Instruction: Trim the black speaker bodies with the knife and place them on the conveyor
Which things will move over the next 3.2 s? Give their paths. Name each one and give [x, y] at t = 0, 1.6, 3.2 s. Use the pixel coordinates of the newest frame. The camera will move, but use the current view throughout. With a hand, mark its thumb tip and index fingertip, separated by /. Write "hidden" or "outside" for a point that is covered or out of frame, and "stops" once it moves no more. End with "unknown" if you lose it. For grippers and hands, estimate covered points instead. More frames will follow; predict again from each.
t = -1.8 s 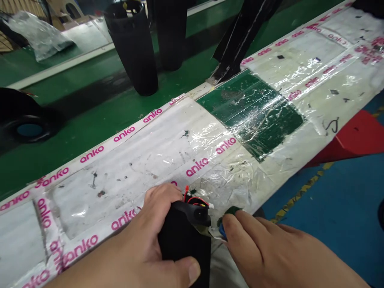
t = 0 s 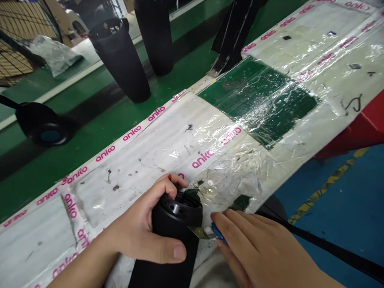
blue utility knife: [215, 232] [263, 249] [233, 236]
left hand: [189, 261]/[175, 206] [194, 238]/[171, 204] [174, 272]/[174, 205]
right hand: [226, 230]/[208, 220] [230, 251]/[232, 221] [206, 248]/[207, 221]

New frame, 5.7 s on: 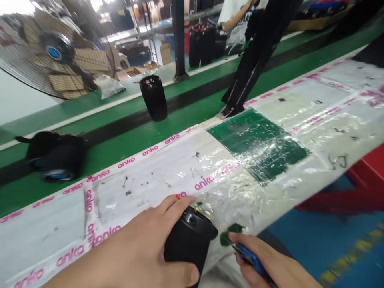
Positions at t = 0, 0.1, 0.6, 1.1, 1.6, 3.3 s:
blue utility knife: hidden hidden [223, 248] [222, 245] [223, 249] [232, 261]
black speaker body: [187, 244] [189, 245] [191, 234] [192, 233] [193, 234] [192, 251]
left hand: [197, 278]/[192, 197] [196, 271]/[195, 195] [190, 268]/[199, 195] [189, 262]/[200, 194] [189, 263]/[200, 196] [190, 262]/[208, 212]

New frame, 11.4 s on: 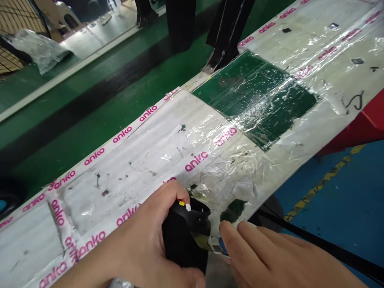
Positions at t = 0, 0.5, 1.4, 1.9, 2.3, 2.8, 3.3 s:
blue utility knife: hidden hidden [219, 234] [220, 240] [217, 236] [214, 227] [209, 217]
black speaker body: [186, 242] [186, 243] [184, 264] [180, 255] [180, 251] [182, 263] outside
left hand: [194, 284]/[180, 216] [193, 281]/[183, 218] [196, 267]/[187, 214] [196, 267]/[187, 217] [194, 268]/[184, 218] [201, 257]/[189, 215] [202, 250]/[187, 215]

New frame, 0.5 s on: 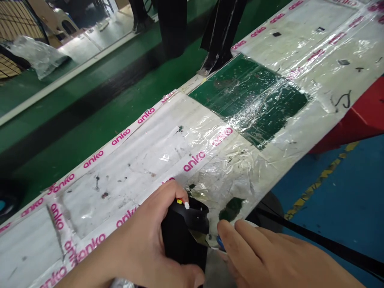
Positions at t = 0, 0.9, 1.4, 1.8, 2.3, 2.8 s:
blue utility knife: hidden [217, 232] [218, 237] [215, 234] [213, 226] [207, 216]
black speaker body: [185, 242] [183, 261] [179, 253] [180, 249] [181, 261] outside
left hand: [193, 279]/[182, 217] [195, 265]/[185, 213] [195, 265]/[186, 216] [193, 266]/[183, 217] [200, 255]/[187, 214] [201, 248]/[185, 214]

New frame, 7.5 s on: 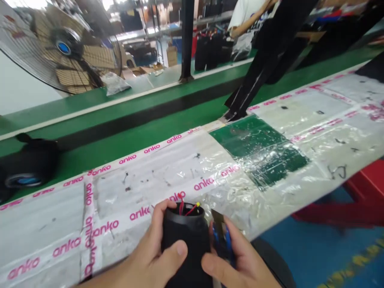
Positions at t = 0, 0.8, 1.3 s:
black speaker body: [186, 246] [185, 235] [185, 234]
left hand: [180, 234]/[177, 203] [197, 256]/[187, 211] [197, 257]/[187, 212]

